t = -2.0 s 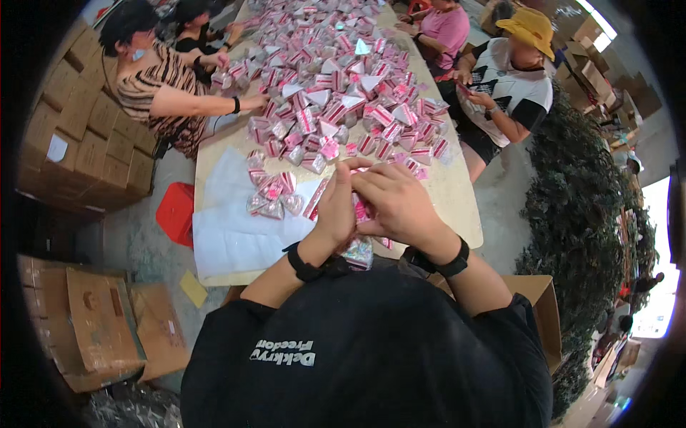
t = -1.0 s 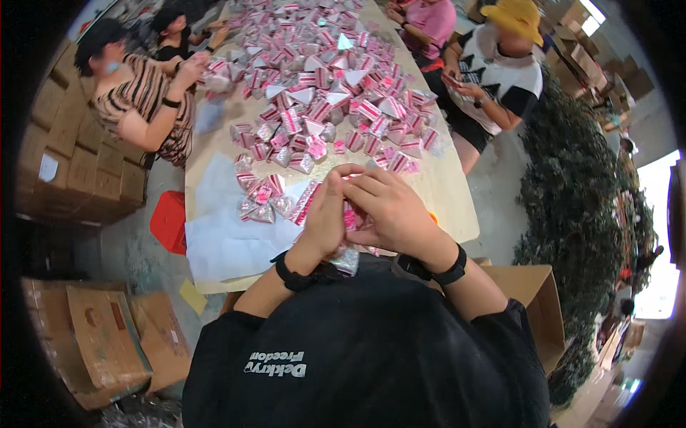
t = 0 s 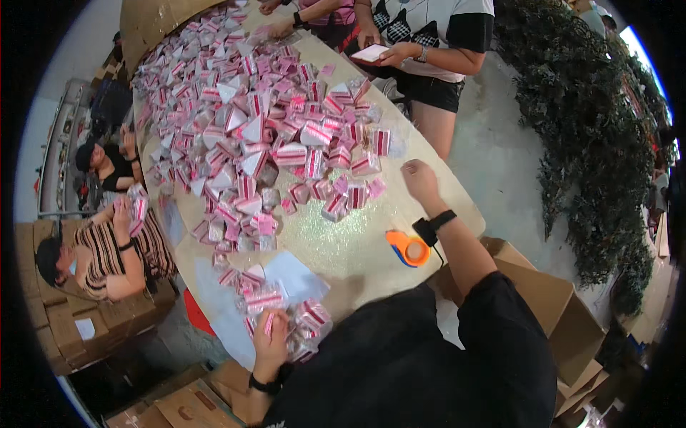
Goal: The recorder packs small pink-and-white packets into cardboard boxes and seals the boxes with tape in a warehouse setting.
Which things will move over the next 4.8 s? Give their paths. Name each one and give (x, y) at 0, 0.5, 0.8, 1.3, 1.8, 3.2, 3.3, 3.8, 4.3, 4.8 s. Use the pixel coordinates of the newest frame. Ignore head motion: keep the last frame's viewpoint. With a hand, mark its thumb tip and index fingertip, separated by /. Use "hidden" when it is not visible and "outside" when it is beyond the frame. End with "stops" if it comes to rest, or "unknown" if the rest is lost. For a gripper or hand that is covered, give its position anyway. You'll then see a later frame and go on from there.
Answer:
bunch of pink-and-white packets with pink tags: (289, 321) (294, 322) (294, 321) (291, 329) (299, 348) (299, 347) (299, 347) (297, 351) (296, 349) (294, 346)
left hand: (277, 316)/(285, 320) (276, 316)/(282, 320) (279, 314)/(286, 316) (285, 319)/(289, 317) (316, 347)/(320, 340) (328, 350)/(323, 333) (328, 351)/(324, 337) (316, 346)/(316, 341) (313, 346)/(314, 341) (306, 342)/(307, 340)
right hand: (404, 166)/(406, 165) (419, 132)/(425, 132) (407, 141)/(408, 141) (323, 319)/(322, 304) (322, 354)/(301, 333) (333, 359)/(309, 344) (333, 358)/(313, 344) (325, 357)/(324, 351) (324, 349)/(330, 342) (332, 341)/(332, 334)

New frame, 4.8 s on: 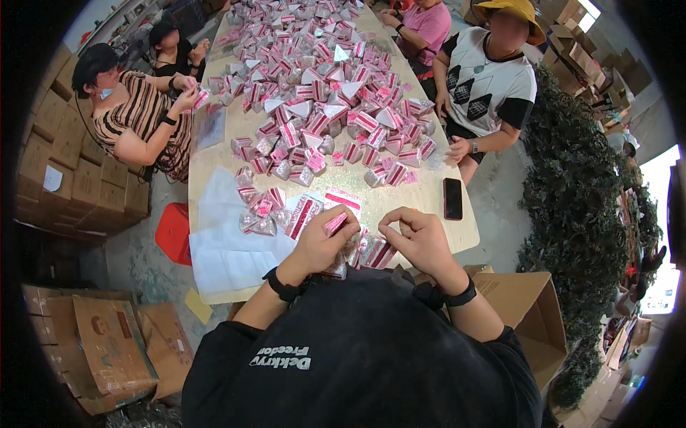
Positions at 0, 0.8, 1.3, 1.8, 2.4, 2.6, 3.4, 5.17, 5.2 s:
bunch of pink-and-white packets with pink tags: (341, 231) (358, 243) (356, 244) (349, 239) (348, 231) (349, 234) (349, 235) (354, 242) (354, 242)
left hand: (358, 227)/(355, 231) (341, 184)/(369, 216) (341, 183)/(378, 206) (348, 212)/(379, 203) (393, 266)/(385, 207) (395, 271)/(389, 212) (391, 292)/(394, 225) (351, 249)/(344, 249) (351, 249)/(344, 249)
right hand: (385, 232)/(386, 227) (384, 215)/(386, 208) (378, 217)/(382, 209) (370, 233)/(371, 225) (386, 258)/(387, 250) (389, 257)/(392, 250) (387, 262)/(382, 252) (359, 252)/(357, 244) (358, 252)/(356, 244)

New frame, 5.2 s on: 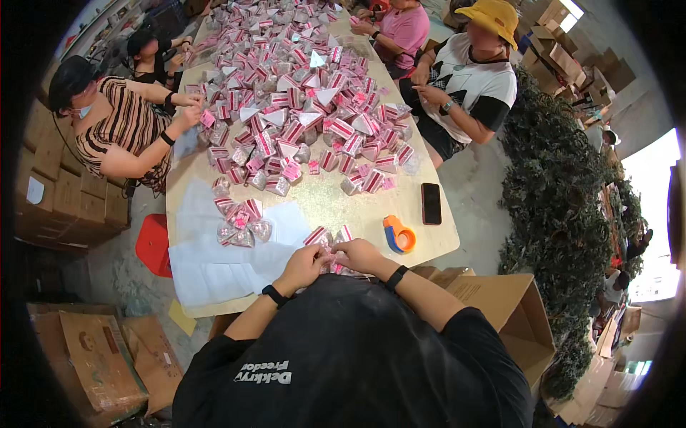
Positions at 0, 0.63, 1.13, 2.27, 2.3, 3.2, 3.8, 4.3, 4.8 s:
left hand: (330, 258)/(323, 258) (324, 247)/(323, 248) (330, 239)/(331, 239) (340, 241)/(339, 244) (339, 241)/(338, 244) (343, 243)/(343, 246) (346, 240)/(345, 243) (343, 239)/(342, 241) (348, 244)/(347, 246)
right hand: (337, 261)/(335, 253) (332, 255)/(332, 252) (334, 242)/(336, 241) (365, 238)/(361, 231) (368, 238)/(364, 231) (352, 243)/(349, 236) (357, 237)/(355, 228) (355, 235)/(351, 225) (351, 241)/(349, 229)

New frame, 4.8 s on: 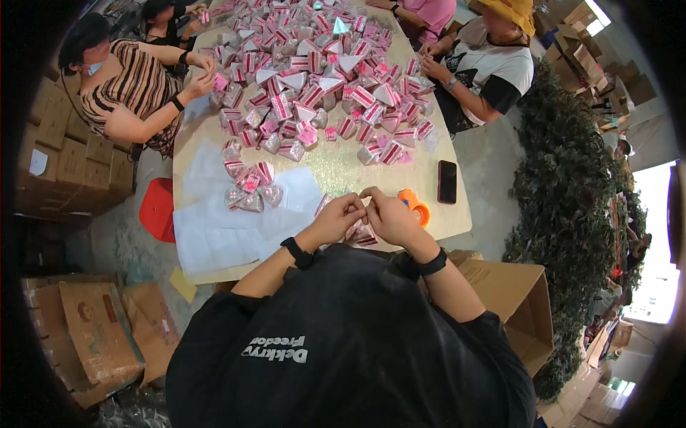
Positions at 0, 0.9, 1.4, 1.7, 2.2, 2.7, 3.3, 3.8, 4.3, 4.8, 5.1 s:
bunch of pink-and-white packets with pink tags: (350, 224) (350, 225) (352, 225) (351, 225) (352, 226) (351, 223) (349, 222) (347, 219) (336, 210) (354, 219) (352, 220)
left hand: (364, 212)/(362, 215) (361, 207)/(359, 209) (362, 205)/(361, 209) (364, 206)/(363, 209) (361, 204)/(361, 207) (361, 208)/(360, 206) (364, 202)/(364, 202) (353, 207)/(353, 212) (348, 202)/(357, 189) (367, 220)/(368, 224) (366, 217)/(364, 230)
right hand: (367, 209)/(366, 197) (371, 204)/(373, 203) (368, 204)/(371, 204) (369, 202)/(371, 204) (368, 204)/(369, 202) (367, 204)/(370, 203) (373, 195)/(374, 193) (389, 179)/(388, 181) (369, 218)/(370, 215) (372, 203)/(373, 203) (372, 203)/(373, 202)

